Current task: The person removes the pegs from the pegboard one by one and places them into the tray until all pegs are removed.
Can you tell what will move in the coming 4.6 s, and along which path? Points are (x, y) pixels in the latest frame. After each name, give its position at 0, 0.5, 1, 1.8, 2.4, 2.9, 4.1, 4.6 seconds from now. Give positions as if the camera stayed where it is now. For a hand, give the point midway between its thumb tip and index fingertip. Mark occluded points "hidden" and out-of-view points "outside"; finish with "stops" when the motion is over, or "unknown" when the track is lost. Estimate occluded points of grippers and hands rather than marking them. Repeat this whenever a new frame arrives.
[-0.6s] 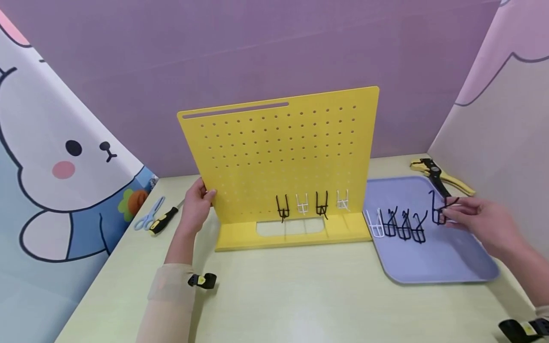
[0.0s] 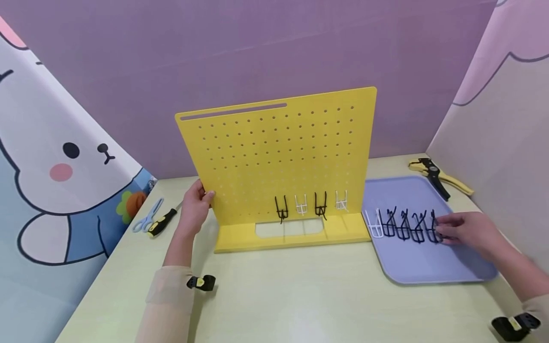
right hand: (437, 226) (432, 225) (435, 204) (348, 192) (346, 200) stops

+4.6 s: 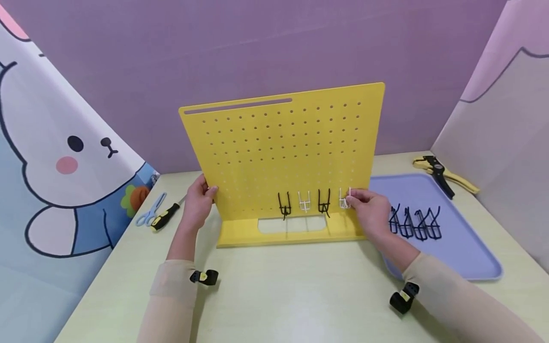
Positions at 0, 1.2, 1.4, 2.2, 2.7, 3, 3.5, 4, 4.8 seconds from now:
white wire peg hook: (345, 200) (345, 200) (344, 200) (345, 199) (344, 199) (341, 202) (342, 210) (382, 206) (454, 202)
right hand: (346, 195) (347, 194) (346, 194) (345, 195) (346, 195) (340, 201) (341, 204) (383, 199) (456, 196)

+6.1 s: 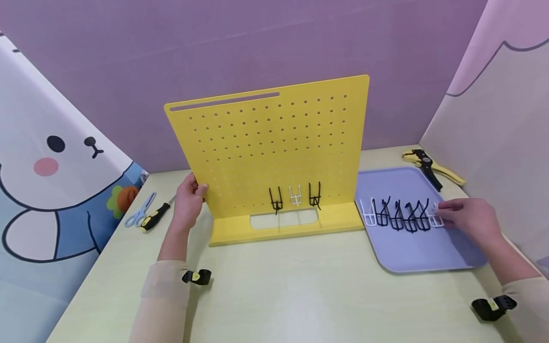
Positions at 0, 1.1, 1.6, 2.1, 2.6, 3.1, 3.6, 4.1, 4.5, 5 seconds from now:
black wire peg hook: (315, 197) (315, 197) (315, 197) (315, 197) (314, 198) (315, 199) (338, 206) (376, 228) (380, 240) (381, 242)
right hand: (437, 210) (391, 168) (333, 193) (319, 196) (315, 195) (315, 197) (340, 202) (377, 223) (382, 235) (383, 239)

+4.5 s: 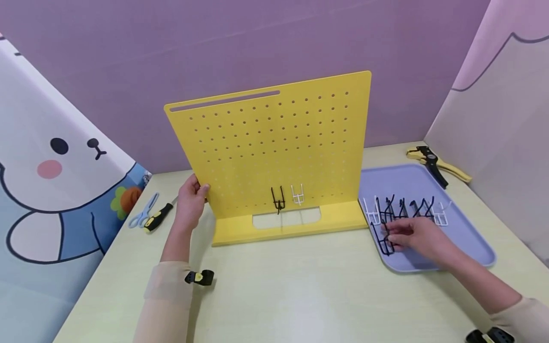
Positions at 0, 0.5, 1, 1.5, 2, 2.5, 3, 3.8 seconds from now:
right hand: (386, 235) (387, 238) (392, 215) (340, 191) (301, 195) stops

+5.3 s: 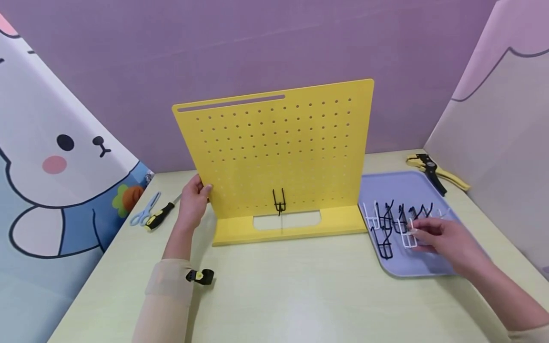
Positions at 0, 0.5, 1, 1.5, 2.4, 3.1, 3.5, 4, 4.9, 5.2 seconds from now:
white wire peg hook: (407, 235) (401, 244) stops
black wire peg hook: (280, 202) (280, 202) (280, 202) (280, 202) (280, 202) (280, 202) (278, 205) (279, 205) (288, 207) (311, 202)
right hand: (411, 231) (401, 236) (398, 237) (406, 206) (322, 195) (288, 203) (281, 204) (277, 204) (289, 204) (312, 200)

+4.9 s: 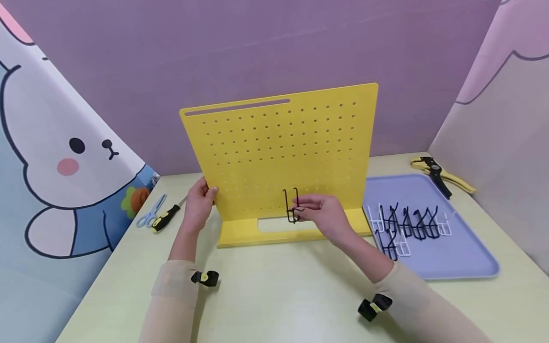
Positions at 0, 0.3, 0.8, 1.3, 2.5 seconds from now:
black wire peg hook: (293, 209) (315, 204) (371, 207) (404, 222) (422, 252)
right hand: (293, 206) (316, 202) (371, 205) (405, 220) (424, 247)

